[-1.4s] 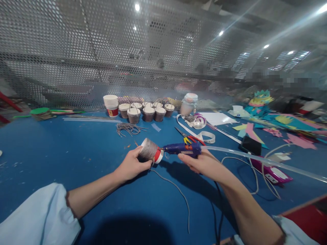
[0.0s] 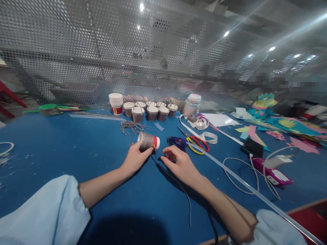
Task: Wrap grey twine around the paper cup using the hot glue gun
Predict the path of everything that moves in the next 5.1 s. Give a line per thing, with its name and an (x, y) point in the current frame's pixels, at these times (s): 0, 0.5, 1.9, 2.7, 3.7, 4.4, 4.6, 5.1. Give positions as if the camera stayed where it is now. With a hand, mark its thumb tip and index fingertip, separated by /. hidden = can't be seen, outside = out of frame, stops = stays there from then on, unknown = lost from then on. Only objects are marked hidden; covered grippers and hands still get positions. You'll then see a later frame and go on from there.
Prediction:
twine-wrapped red and white paper cup: (149, 142) (153, 145) (154, 150) stops
grey twine strand: (180, 186) (182, 188) (180, 185) (180, 184) (183, 186) (185, 194) stops
left hand: (153, 147)/(153, 145) (156, 153)/(158, 148) (159, 158)/(159, 156) (159, 158)/(158, 158) (154, 151)/(154, 161) (157, 155)/(154, 155) (157, 157)/(152, 157) (157, 158)/(153, 156)
right hand: (162, 157)/(163, 155) (161, 153)/(162, 154) (165, 151)/(165, 153) (166, 149)/(166, 152) (169, 153)/(165, 153) (161, 162)/(161, 147) (164, 158)/(162, 151) (164, 158)/(165, 161)

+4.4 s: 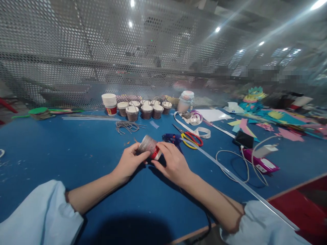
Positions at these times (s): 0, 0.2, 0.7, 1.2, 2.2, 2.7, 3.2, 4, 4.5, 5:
twine-wrapped red and white paper cup: (150, 148) (150, 148) (151, 148) (149, 146) (146, 144) (143, 143) (144, 143) (146, 144) stops
blue hot glue gun: (172, 139) (172, 139) (172, 139) (172, 139) (172, 140) (170, 149) (167, 154) (173, 151) stops
grey twine strand: (178, 186) (178, 188) (178, 187) (151, 161) (168, 167) stops
left hand: (152, 152)/(149, 152) (152, 154)/(148, 155) (152, 155)/(149, 154) (151, 154)/(147, 149) (149, 150)/(145, 145) (148, 149)/(145, 145) (148, 150)/(144, 147) (148, 153)/(148, 147) stops
right hand: (155, 159)/(155, 144) (159, 154)/(156, 148) (158, 154)/(159, 157) (153, 165)/(154, 167) (170, 143)/(170, 142) (167, 154)/(170, 155) (165, 160)/(166, 158) (169, 156)/(172, 156) (172, 154)/(175, 155) (171, 156)/(175, 158)

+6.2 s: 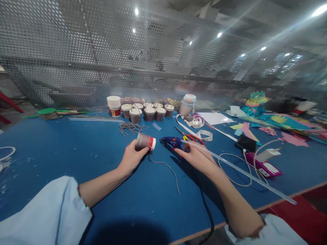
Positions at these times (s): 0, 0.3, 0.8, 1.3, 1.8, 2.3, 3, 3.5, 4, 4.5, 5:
twine-wrapped red and white paper cup: (146, 142) (145, 142) (145, 142) (146, 143) (147, 145) (148, 146) (149, 147) (148, 152) stops
grey twine strand: (170, 167) (159, 162) (175, 180) (175, 182) (174, 180) (175, 181) (176, 181) (164, 166) (177, 187) stops
left hand: (149, 147)/(146, 145) (148, 147)/(146, 144) (148, 148)/(147, 145) (150, 150)/(148, 147) (152, 152)/(150, 150) (151, 154)/(151, 152) (148, 157)/(149, 152) (146, 150)/(147, 153) (143, 149)/(143, 150) (147, 153)/(147, 151) (149, 159)/(148, 156)
right hand: (177, 149)/(183, 152) (162, 160)/(164, 161) (152, 150)/(157, 146) (155, 150)/(153, 150) (157, 148)/(156, 149) (157, 148)/(157, 150) (158, 149)/(158, 150) (159, 148)/(158, 150) (153, 156)/(153, 155) (154, 155)/(155, 156) (156, 156)/(154, 159)

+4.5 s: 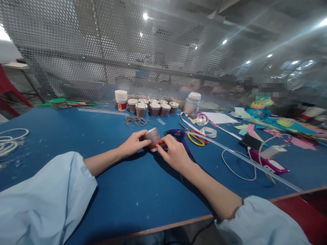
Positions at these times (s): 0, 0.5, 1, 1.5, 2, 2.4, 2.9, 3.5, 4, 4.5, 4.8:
twine-wrapped red and white paper cup: (153, 139) (153, 140) (152, 140) (146, 142) (143, 139) (143, 139) (143, 138) (147, 140) (142, 138) stops
grey twine strand: (180, 176) (181, 176) (165, 150) (163, 160) (163, 160) (151, 152) (165, 155) stops
left hand: (152, 141)/(152, 141) (153, 148)/(153, 146) (149, 135)/(150, 140) (146, 135)/(142, 141) (143, 136)/(142, 137) (141, 135)/(141, 137) (141, 135)/(141, 134) (149, 146)/(147, 140) (146, 144)/(144, 141) (148, 145)/(145, 141) (148, 145)/(147, 141)
right hand: (159, 145)/(159, 146) (160, 145)/(159, 149) (165, 141)/(163, 145) (160, 173)/(159, 184) (162, 175)/(156, 171) (152, 155)/(150, 153) (163, 163)/(161, 164) (160, 152)/(159, 144) (163, 179)/(159, 180) (176, 142)/(179, 145) (174, 140)/(172, 143)

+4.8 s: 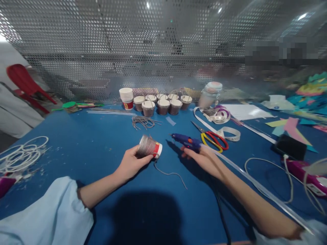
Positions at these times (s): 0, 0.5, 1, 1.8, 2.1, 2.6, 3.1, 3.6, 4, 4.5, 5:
twine-wrapped red and white paper cup: (150, 148) (151, 148) (151, 147) (152, 150) (153, 151) (153, 151) (154, 153) (155, 156) (152, 149) (148, 147) (146, 146)
blue hot glue gun: (188, 142) (184, 157) (181, 162) (185, 159) (187, 161) (191, 161) (194, 157) (195, 156) (187, 141) (183, 142) (183, 142)
grey twine strand: (172, 174) (172, 174) (172, 174) (172, 174) (172, 174) (172, 174) (172, 174) (172, 174) (172, 174) (172, 174) (159, 167)
left hand: (155, 156)/(153, 150) (155, 157)/(155, 150) (156, 157)/(156, 150) (154, 160)/(156, 154) (154, 161)/(156, 155) (154, 163)/(157, 157) (153, 165)/(158, 160) (154, 166)/(158, 162) (154, 158)/(155, 152) (152, 153)/(152, 148) (152, 152)/(152, 145)
right hand: (184, 148)/(182, 149) (179, 162)/(183, 168) (177, 168)/(184, 174) (180, 164)/(187, 171) (181, 166)/(189, 174) (183, 166)/(189, 174) (186, 162)/(187, 169) (187, 161)/(189, 170) (184, 143)/(184, 144) (201, 164)/(205, 160) (154, 153)/(157, 151)

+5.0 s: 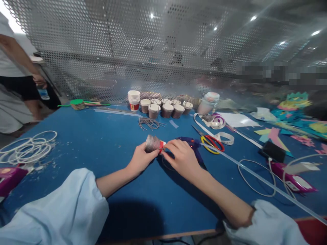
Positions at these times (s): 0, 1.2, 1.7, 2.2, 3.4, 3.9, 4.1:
twine-wrapped red and white paper cup: (154, 144) (156, 148) (158, 150) stops
grey twine strand: (166, 164) (168, 168) (170, 169) (174, 169) (171, 167) stops
left hand: (160, 149)/(160, 144) (161, 156)/(162, 153) (162, 158)/(161, 156) (160, 153)/(160, 154) (159, 157)/(160, 156) (156, 157)/(158, 156) (155, 157)/(158, 155)
right hand: (163, 151)/(164, 149) (167, 149)/(167, 153) (167, 150)/(167, 153) (172, 148)/(170, 151) (170, 150)/(170, 154) stops

